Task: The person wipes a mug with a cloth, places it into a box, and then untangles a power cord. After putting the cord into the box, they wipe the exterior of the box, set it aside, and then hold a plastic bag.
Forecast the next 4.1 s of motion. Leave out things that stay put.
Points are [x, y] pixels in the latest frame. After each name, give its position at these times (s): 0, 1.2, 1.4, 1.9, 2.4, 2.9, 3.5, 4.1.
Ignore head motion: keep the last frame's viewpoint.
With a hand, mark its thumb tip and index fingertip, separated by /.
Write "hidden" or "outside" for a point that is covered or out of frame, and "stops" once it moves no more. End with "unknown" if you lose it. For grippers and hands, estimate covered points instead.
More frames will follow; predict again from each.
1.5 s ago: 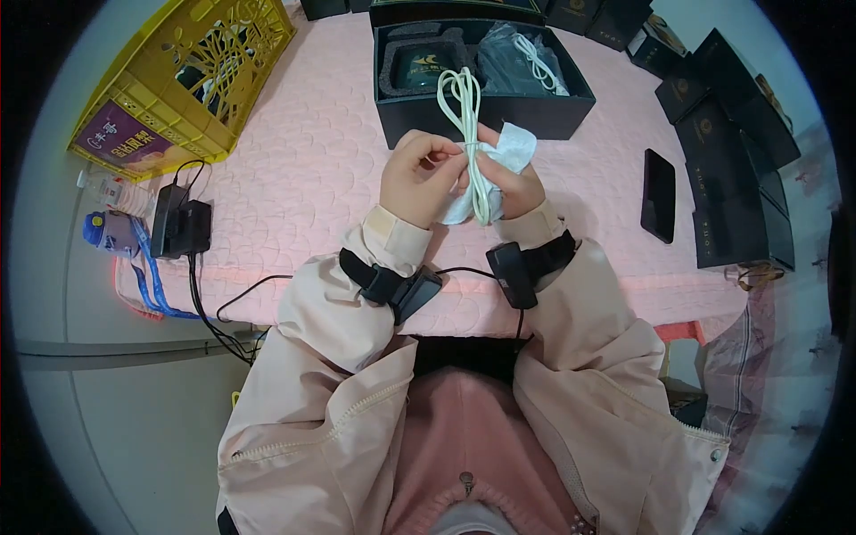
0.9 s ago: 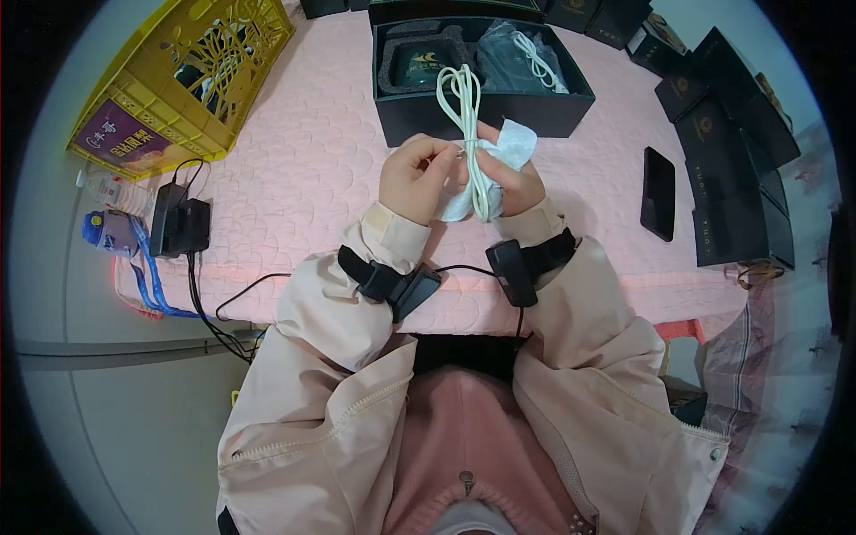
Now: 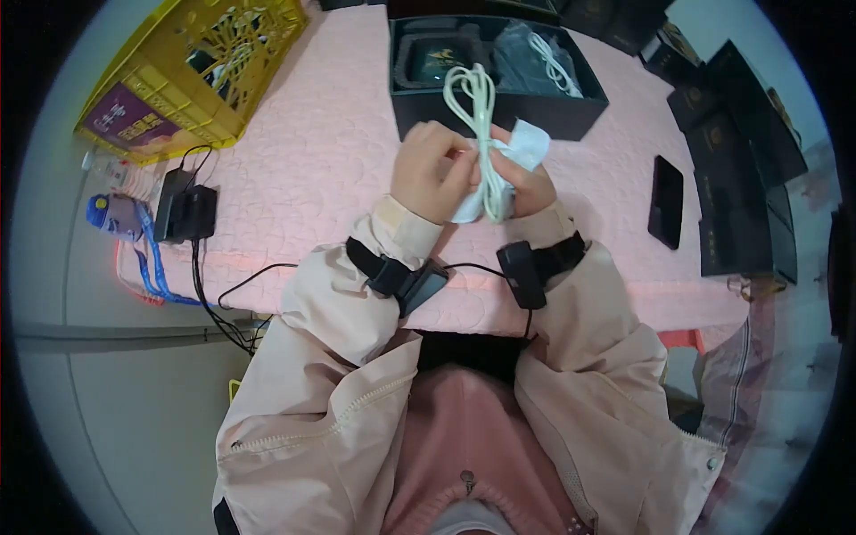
bundled cream power cord: [483, 142] [472, 137] [447, 135] [499, 200] [507, 203] [537, 204] [543, 161] [517, 95]
white wiping cloth: [519, 152] [504, 162] [490, 167] [523, 155] [555, 143] [567, 166] [563, 152] [551, 135]
left hand: [468, 145]/[456, 148] [466, 151]/[470, 155] [452, 136]/[466, 142] [504, 187]/[507, 218] [501, 185]/[506, 221] [523, 220]/[530, 223] [504, 185]/[518, 199] [473, 151]/[499, 174]
right hand: [494, 151]/[469, 127] [482, 159]/[473, 138] [496, 149]/[488, 124] [528, 130]/[517, 116] [545, 117]/[520, 111] [601, 125]/[569, 133] [552, 126]/[519, 127] [529, 128]/[516, 127]

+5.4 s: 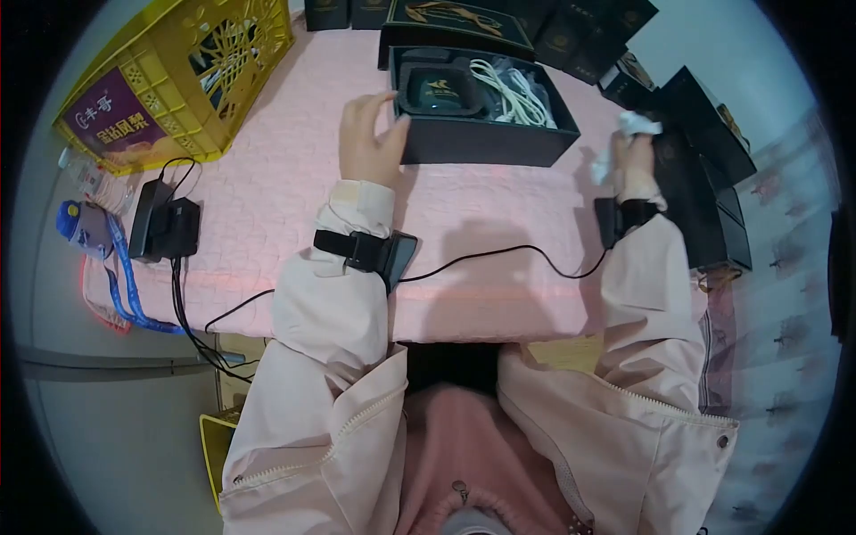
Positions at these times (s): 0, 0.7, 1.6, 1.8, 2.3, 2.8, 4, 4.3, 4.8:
white wiping cloth: [629, 132] [451, 143] [584, 137] [578, 143] [537, 149] [556, 140] [567, 94] [623, 126] [623, 126]
open dark inner box: [479, 107] [476, 100] [429, 121] [426, 119] [424, 120] [434, 124] [441, 143] [470, 162] [463, 145]
left hand: [398, 116]/[388, 100] [417, 131]/[409, 125] [480, 162]/[478, 157] [493, 195]/[478, 194] [478, 179]/[453, 191] [462, 192]/[437, 200] [356, 127]/[364, 114] [385, 125]/[395, 116] [377, 122]/[386, 115]
right hand: [622, 129]/[629, 124] [449, 135]/[444, 137] [523, 191]/[515, 193] [573, 142]/[575, 132] [533, 156]/[533, 158] [548, 148]/[546, 148] [558, 108]/[558, 104] [562, 179]/[548, 174] [544, 143]/[515, 144]

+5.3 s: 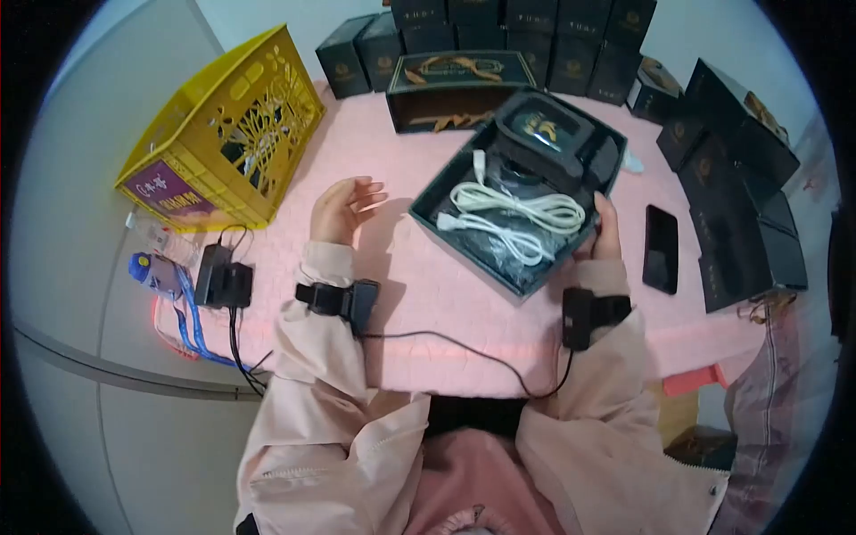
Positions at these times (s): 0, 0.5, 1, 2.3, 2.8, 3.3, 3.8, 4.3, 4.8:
open dark inner box: [520, 191] [523, 181] [525, 181] [503, 225] hidden hidden hidden hidden hidden
green gift box with ribbon handles: [459, 88] [465, 87] [476, 94] [434, 170] [485, 197] [473, 181] [487, 184] [612, 186] [816, 180]
left hand: [346, 177]/[368, 173] [400, 105]/[392, 102] [420, 139]/[407, 139] [349, 167]/[361, 156] [407, 210]/[419, 184] [393, 205]/[409, 188] [379, 225]/[406, 217] [377, 234]/[412, 221] [383, 240]/[415, 232]
right hand: [605, 196]/[580, 192] [601, 201]/[576, 187] [604, 198]/[576, 187] [571, 191]/[547, 179] [547, 201]/[552, 186] [535, 218]/[539, 183] [547, 272]/[494, 267] [677, 339]/[648, 280] unknown

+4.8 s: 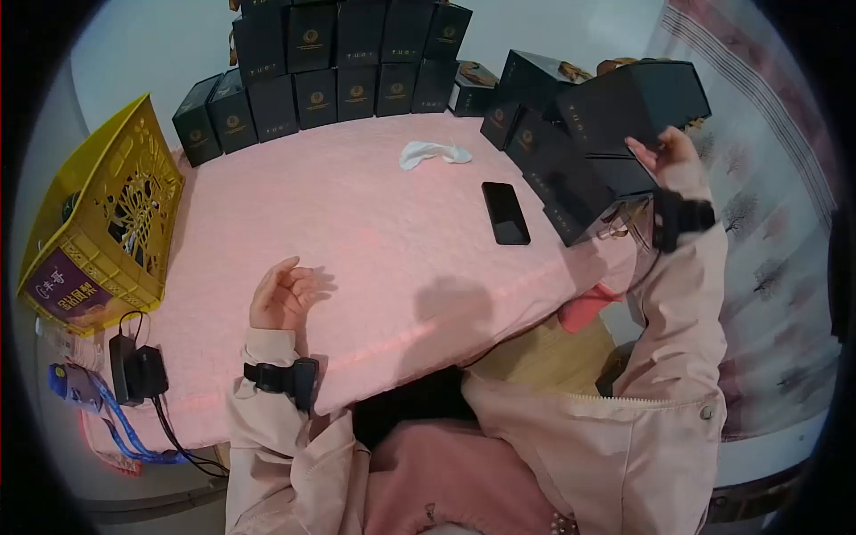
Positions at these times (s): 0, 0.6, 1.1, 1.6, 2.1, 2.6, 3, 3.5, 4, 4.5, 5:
green gift box with ribbon handles: [631, 107] [608, 108] [600, 111] stops
green gift box with ribbon handles: [473, 88] [473, 88] [473, 88] [473, 88] [477, 82] [483, 41] [492, 20] outside outside [247, 158] [270, 169]
left hand: [273, 274]/[297, 259] [273, 274]/[296, 260] [276, 271]/[298, 261] [285, 250]/[310, 247] [286, 238]/[311, 249] [284, 238]/[315, 244] [283, 239]/[315, 240] [281, 245]/[314, 242] [284, 251]/[316, 245] [224, 214]/[240, 193] [228, 221]/[228, 205]
right hand: [663, 131]/[660, 136] [610, 121]/[614, 107] [525, 93]/[529, 101] [473, 104]/[475, 114] [457, 92]/[462, 91] [462, 65]/[497, 53] [470, 39]/[504, 36] [472, 20]/[504, 15] [531, 36]/[561, 40] [326, 222]/[348, 160] [372, 188]/[373, 152]

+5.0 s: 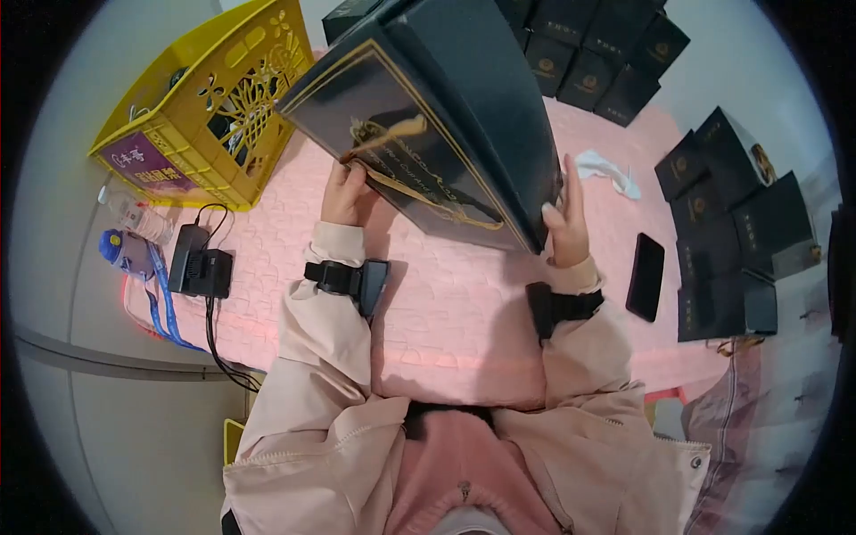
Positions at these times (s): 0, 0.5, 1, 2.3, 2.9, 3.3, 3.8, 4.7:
white wiping cloth: [606, 171] [606, 171] [606, 171] [588, 150] [508, 166] [420, 137] [547, 91] [395, 236]
green gift box with ribbon handles: [431, 127] [444, 215] [461, 192] [445, 173] [442, 184] [454, 189] [436, 202] [453, 189]
left hand: [357, 166]/[363, 143] [306, 191]/[332, 179] [323, 166]/[345, 155] [344, 169]/[338, 148] [352, 177]/[339, 139] [370, 189]/[348, 134] [373, 190]/[350, 133] [362, 182]/[346, 135]
right hand: [545, 204]/[560, 159] [568, 185]/[564, 184] [574, 192]/[563, 183] [611, 169]/[610, 145] [521, 185]/[509, 167] [420, 166]/[414, 138] [544, 117]/[550, 97] [423, 251]/[399, 237]

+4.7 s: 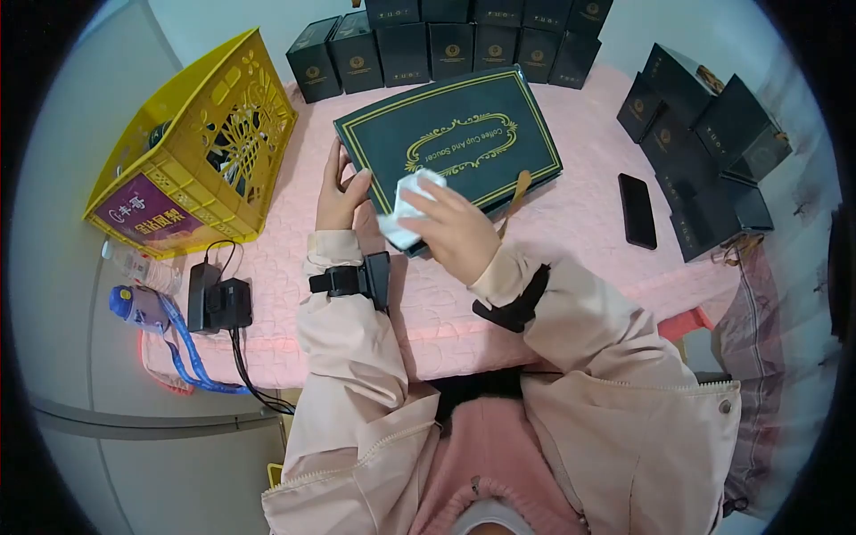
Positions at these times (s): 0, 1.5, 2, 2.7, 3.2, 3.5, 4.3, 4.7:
white wiping cloth: [408, 209] [571, 147] [581, 94] [439, 103] [574, 96] [593, 113] [419, 144] [564, 111]
green gift box with ribbon handles: [449, 152] [470, 163] [493, 134] [492, 130] [493, 129] [505, 137] [501, 151] [491, 156]
left hand: [367, 171]/[341, 139] [403, 206]/[384, 143] [438, 199]/[396, 135] [435, 187]/[400, 133] [433, 197]/[389, 135] [449, 208]/[399, 136] [428, 172]/[394, 141] [432, 170]/[393, 141]
right hand: [436, 217]/[412, 208] [568, 146]/[568, 142] [582, 106]/[591, 94] [459, 117]/[450, 102] [590, 111]/[576, 93] [604, 122]/[590, 105] [458, 166]/[439, 131] [576, 127]/[574, 106]

